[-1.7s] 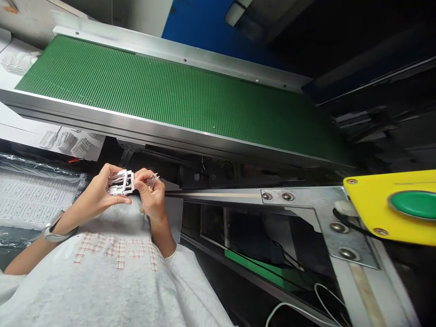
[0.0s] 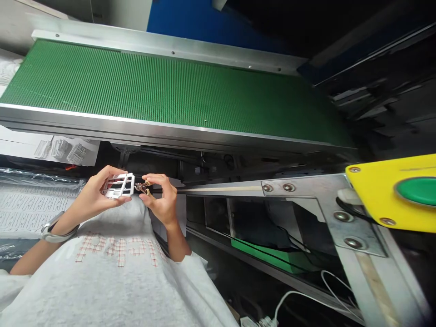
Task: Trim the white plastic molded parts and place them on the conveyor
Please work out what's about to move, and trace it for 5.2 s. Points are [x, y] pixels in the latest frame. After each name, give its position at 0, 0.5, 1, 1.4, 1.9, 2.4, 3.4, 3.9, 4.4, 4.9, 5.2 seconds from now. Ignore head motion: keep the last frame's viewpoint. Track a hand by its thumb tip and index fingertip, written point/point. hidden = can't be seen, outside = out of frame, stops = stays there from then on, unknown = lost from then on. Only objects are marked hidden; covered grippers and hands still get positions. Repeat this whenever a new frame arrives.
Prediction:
white plastic molded part: [121, 185] [118, 186] [118, 186] [117, 185] [116, 184] [121, 206] [102, 181] [124, 190] [128, 197] stops
small metal nippers with tan handles: [145, 187] [143, 187] [144, 189] [142, 188] [141, 188] [144, 188] [149, 188] [173, 201] [166, 186] [157, 205] [151, 202]
left hand: [131, 197]/[126, 178] [129, 199]/[123, 180] [130, 199]/[124, 181] [128, 197]/[123, 180] [127, 197]/[122, 181] [130, 207]/[131, 192] [107, 198]/[118, 176] [136, 205]/[132, 183] [135, 218]/[133, 183] [140, 218]/[139, 187] [137, 215]/[139, 185]
right hand: [136, 193]/[144, 183] [141, 190]/[143, 184] [142, 192]/[143, 188] [140, 191]/[141, 188] [138, 190]/[141, 189] [135, 191]/[145, 188] [142, 192]/[150, 186] [148, 193]/[153, 191] [159, 188]/[158, 190] [152, 210]/[156, 193] [144, 212]/[154, 197]

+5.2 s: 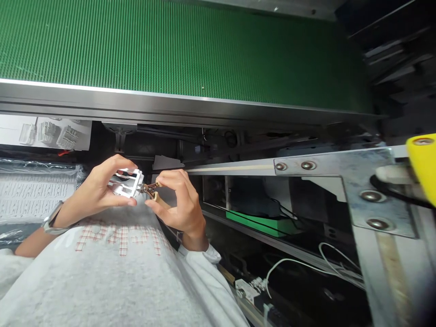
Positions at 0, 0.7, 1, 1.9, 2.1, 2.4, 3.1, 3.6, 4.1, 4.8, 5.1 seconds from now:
white plastic molded part: [127, 183] [125, 182] [124, 182] [125, 185] [125, 185] [123, 183] [119, 181] [121, 180] [120, 180] [113, 181] [113, 182]
small metal nippers with tan handles: [152, 189] [150, 190] [151, 191] [151, 192] [152, 191] [150, 189] [148, 187] [149, 187] [148, 186] [143, 186] [144, 188]
left hand: [137, 204]/[137, 171] [137, 201]/[134, 169] [137, 201]/[133, 169] [139, 204]/[134, 171] [139, 202]/[134, 170] [138, 200]/[132, 169] [137, 201]/[127, 167] [138, 198]/[130, 165] [138, 196]/[129, 166] [131, 198]/[123, 167] [131, 200]/[123, 169]
right hand: [144, 200]/[154, 183] [144, 200]/[150, 185] [145, 200]/[150, 186] [149, 197]/[152, 189] [149, 196]/[152, 188] [148, 192]/[152, 187] [144, 191]/[148, 186] [143, 196]/[150, 183] [145, 193]/[148, 183] [141, 190]/[143, 184] [141, 193]/[145, 187]

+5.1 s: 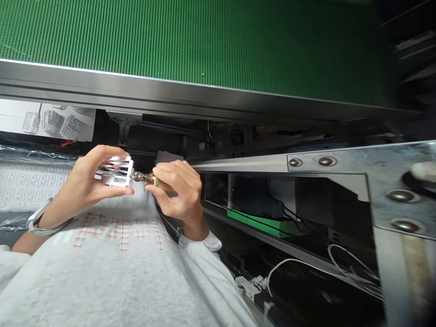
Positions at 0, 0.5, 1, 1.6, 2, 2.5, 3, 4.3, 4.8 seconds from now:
white plastic molded part: [116, 171] [114, 183] [107, 163] [121, 161] [118, 156] [112, 154] [111, 155] stops
small metal nippers with tan handles: [148, 178] [160, 172] [160, 171] [150, 182] [146, 176] [140, 174] [140, 176] [143, 176] [146, 175]
left hand: [134, 190]/[126, 158] [129, 218]/[134, 160] [129, 172]/[123, 139] [134, 166]/[134, 141] [130, 159]/[130, 132] [124, 157]/[120, 129] [122, 156]/[119, 133] [131, 159]/[119, 135] [125, 158]/[118, 135]
right hand: [144, 183]/[149, 177] [155, 178]/[163, 171] [154, 175]/[165, 170] [142, 188]/[152, 184] [138, 181]/[146, 183] [133, 180]/[142, 182] [133, 180]/[140, 179] [136, 178]/[142, 178] [138, 180]/[147, 177]

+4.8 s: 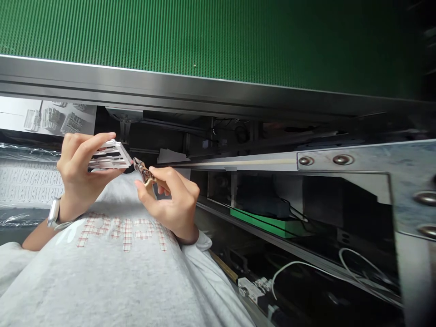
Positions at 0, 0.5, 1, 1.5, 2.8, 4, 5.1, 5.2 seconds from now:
white plastic molded part: [110, 156] [111, 160] [111, 161] [113, 162] [103, 160] [109, 161] [131, 173] [131, 173]
small metal nippers with tan handles: [145, 174] [144, 178] [142, 179] [143, 180] [137, 176] [144, 155] [156, 170] [155, 169]
left hand: [125, 156]/[116, 132] [130, 167]/[117, 136] [129, 161]/[117, 138] [126, 159]/[116, 138] [126, 161]/[105, 136] [132, 181]/[119, 141] [142, 198]/[144, 158] [142, 199]/[144, 163]
right hand: [137, 179]/[146, 176] [136, 184]/[144, 179] [136, 182]/[142, 178] [137, 183]/[144, 180] [130, 181]/[137, 176] [140, 164]/[138, 157] [125, 193]/[131, 155] [122, 192]/[129, 154]

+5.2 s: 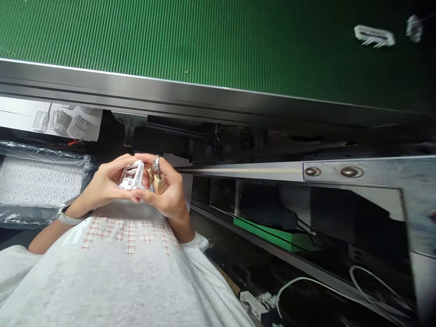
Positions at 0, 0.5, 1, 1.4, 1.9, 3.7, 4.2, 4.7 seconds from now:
white plastic molded part: [133, 176] [127, 164] [107, 168] [93, 171] hidden hidden hidden hidden
small metal nippers with tan handles: [157, 174] [141, 156] [117, 155] [98, 161] [130, 172] [140, 177] [143, 175] [139, 177]
left hand: [143, 202]/[146, 166] [128, 174]/[132, 156] [112, 174]/[110, 167] [100, 179]/[99, 173] [43, 114]/[42, 125] unknown
right hand: [123, 195]/[132, 158] [127, 162]/[124, 153] [108, 164]/[105, 157] [88, 168]/[89, 161] [119, 169]/[123, 168] [131, 177]/[136, 176] [135, 171]/[140, 172] [129, 173]/[135, 174]

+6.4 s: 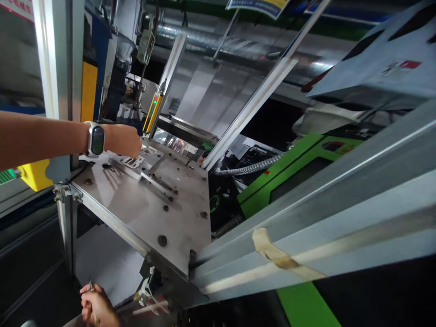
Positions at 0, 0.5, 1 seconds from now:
right hand: [81, 288]/[80, 291] [83, 295]/[85, 295] [92, 289]/[89, 296]

